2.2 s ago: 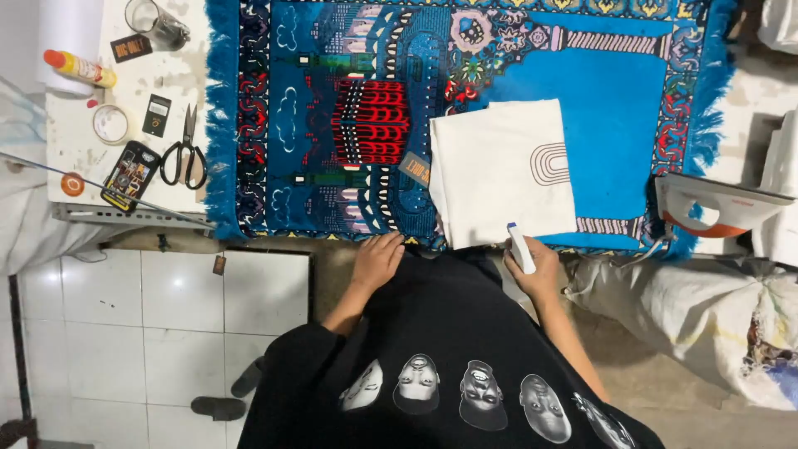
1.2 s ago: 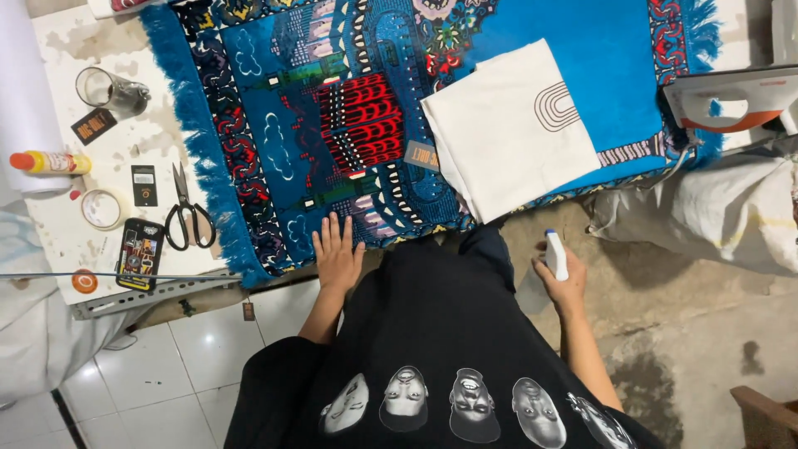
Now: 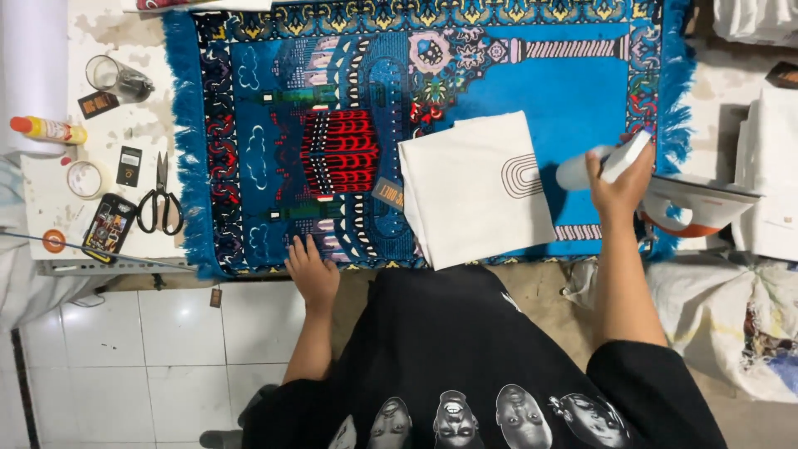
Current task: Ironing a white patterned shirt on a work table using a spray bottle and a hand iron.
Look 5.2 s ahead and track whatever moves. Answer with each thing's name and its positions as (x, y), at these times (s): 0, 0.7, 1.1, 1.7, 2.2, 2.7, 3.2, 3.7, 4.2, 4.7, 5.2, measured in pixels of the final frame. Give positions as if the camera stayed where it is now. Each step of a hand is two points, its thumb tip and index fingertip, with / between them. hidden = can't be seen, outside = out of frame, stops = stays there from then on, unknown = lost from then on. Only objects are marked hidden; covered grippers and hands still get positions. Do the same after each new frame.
white spray bottle: (598, 165) (592, 115) stops
white and orange iron: (696, 206) (696, 206) (689, 204) (486, 228) (427, 169) (427, 184) (517, 156) (432, 179) (466, 183) (442, 189) (422, 181)
left hand: (327, 260)/(308, 234) (431, 241)/(421, 257) (435, 247)/(422, 264) (436, 275)/(435, 272) (377, 256)/(377, 255) (394, 233)/(392, 213) (419, 222)/(419, 198) (411, 216)/(406, 183) (390, 223)/(385, 192) stops
right hand: (593, 150)/(625, 137) (609, 185)/(632, 180) (661, 213)/(676, 211) (494, 244)/(504, 219) (433, 178)/(444, 156) (433, 196)/(446, 166) (523, 154)/(537, 130) (437, 191)/(447, 162) (470, 202)/(486, 178) (446, 201)/(458, 173) (427, 191)/(440, 164)

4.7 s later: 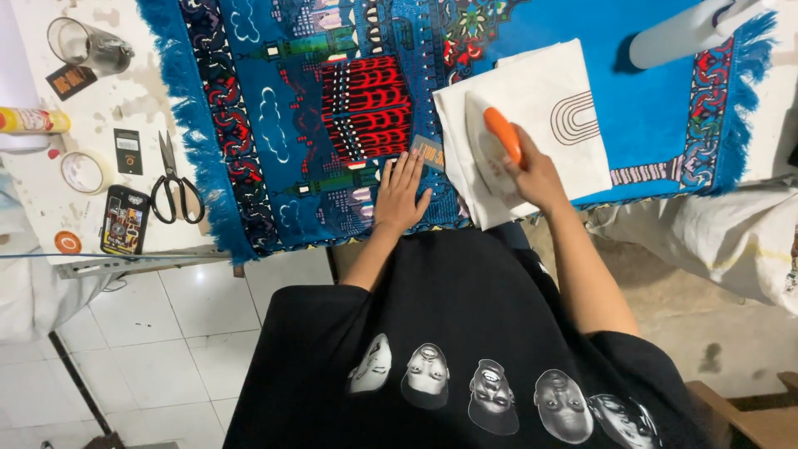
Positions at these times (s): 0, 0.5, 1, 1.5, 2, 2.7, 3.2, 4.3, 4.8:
white and orange iron: (495, 147) (473, 140) (493, 191) (601, 181) (579, 177) (517, 166) (484, 176) (525, 200) (560, 98)
right hand: (501, 160)/(512, 126) (479, 152)/(491, 117) (498, 216)/(510, 182) (604, 189)/(639, 178) (573, 176)/(607, 173) (517, 185)/(532, 150) (489, 198)/(497, 159) (519, 218)/(530, 188) (562, 91)/(570, 83)

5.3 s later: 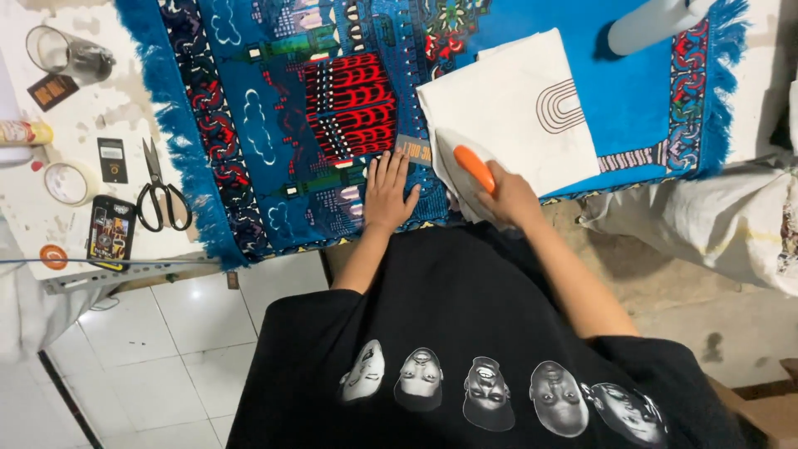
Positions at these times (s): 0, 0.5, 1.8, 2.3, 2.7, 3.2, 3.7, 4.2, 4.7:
white and orange iron: (470, 176) (610, 216) (734, 136) stops
folded white patterned shirt: (509, 123) (509, 123) (508, 130) (510, 130) (507, 135) (517, 121) (507, 112) (487, 130) (482, 130)
left hand: (419, 184)/(408, 153) (420, 185)/(409, 156) (479, 179)/(461, 177) (481, 179)/(467, 172) (447, 158)/(421, 152) (469, 142)/(455, 134) (430, 133)/(440, 123) (453, 202)/(447, 178) (504, 215)/(510, 210)
right hand: (480, 199)/(486, 167) (614, 234)/(622, 220) (630, 193)/(648, 191) (565, 104)/(580, 88) (553, 103)/(561, 85) (567, 112)/(564, 85) (586, 140)/(570, 120) (547, 219)/(522, 204) (542, 216)/(531, 207)

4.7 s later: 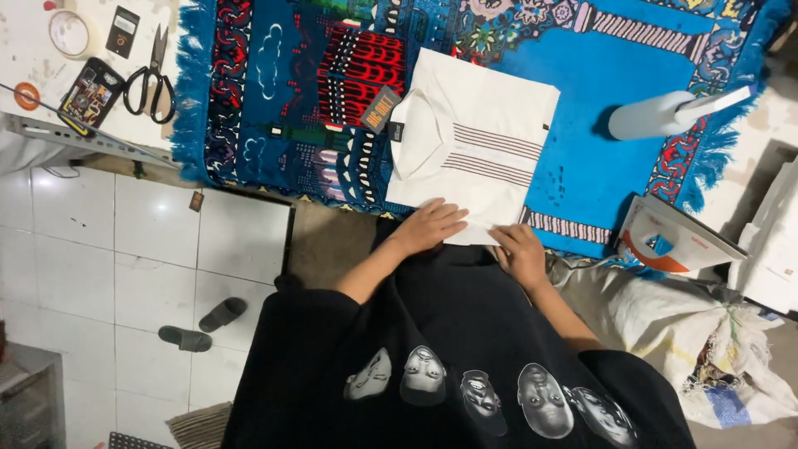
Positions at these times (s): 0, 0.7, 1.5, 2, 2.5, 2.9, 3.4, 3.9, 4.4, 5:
white spray bottle: (662, 116) (657, 108) (511, 246) (504, 232) (519, 173) (538, 216) (500, 228) (601, 180) (635, 127) (635, 127)
left hand: (459, 228)/(466, 226) (419, 205)/(414, 174) (404, 158)/(403, 154) (391, 162)/(398, 158) (392, 162)/(398, 157) (392, 163)/(397, 159) (389, 160)/(397, 158) (412, 168)/(407, 168) (411, 161)/(397, 138) (397, 183)/(386, 186)
right hand: (494, 245)/(488, 233) (676, 83)/(709, 65) (495, 245)/(498, 229) (483, 226)/(486, 215) (503, 169)/(506, 157) (521, 204)/(528, 189) (477, 231)/(478, 205) (592, 166)/(645, 157) (611, 154)/(641, 159) (531, 220)/(555, 220)

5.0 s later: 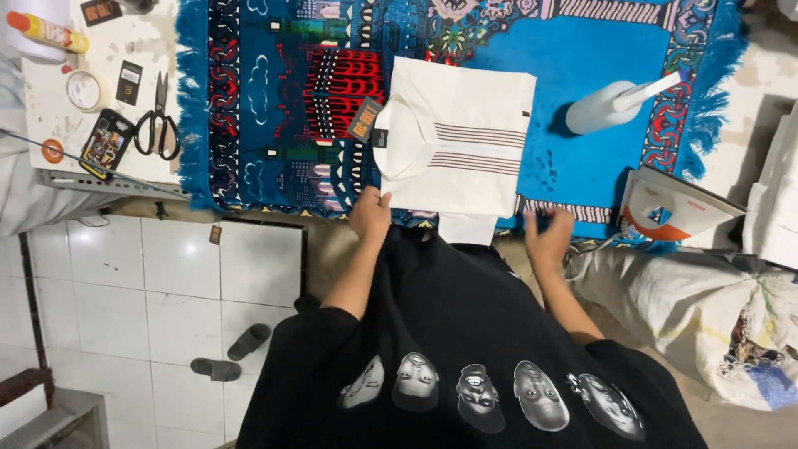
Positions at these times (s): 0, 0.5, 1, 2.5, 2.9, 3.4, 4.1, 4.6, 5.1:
white and orange iron: (673, 208) (675, 212) (451, 193) (496, 202) (480, 194) (426, 194) (408, 204) (415, 200) (489, 195)
left hand: (391, 192)/(381, 196) (400, 176)/(401, 169) (402, 171)/(401, 166) (399, 195)/(380, 174) (395, 197)/(380, 177) (385, 166)/(384, 172) (390, 164)/(390, 168) (382, 162)/(388, 166) (392, 186)/(384, 165)
right hand: (526, 212)/(548, 209) (654, 223)/(691, 215) (459, 198)/(462, 172) (510, 208)/(507, 199) (492, 204)/(495, 190) (439, 193)/(431, 187) (421, 207)/(414, 198) (425, 203)/(423, 198) (508, 197)/(509, 194)

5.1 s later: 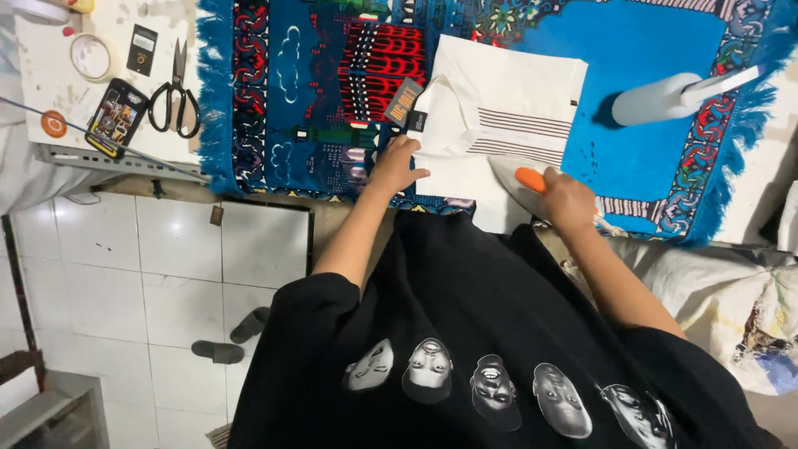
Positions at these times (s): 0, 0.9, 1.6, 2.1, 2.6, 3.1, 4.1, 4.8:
white and orange iron: (534, 186) (496, 178) (553, 219) (535, 177) (449, 189) (549, 186) (548, 188) (716, 181)
left hand: (428, 174)/(419, 150) (419, 155)/(421, 152) (425, 177)/(406, 142) (421, 189)/(417, 189) (392, 205)/(393, 209) (370, 234)/(358, 240) (367, 231)/(367, 237) (414, 181)/(400, 180)
right hand: (549, 188)/(550, 185) (502, 181)/(500, 172) (563, 233)/(566, 226) (537, 190)/(545, 178) (456, 200)/(452, 193) (560, 197)/(563, 190) (552, 202)/(560, 194) (718, 190)/(733, 192)

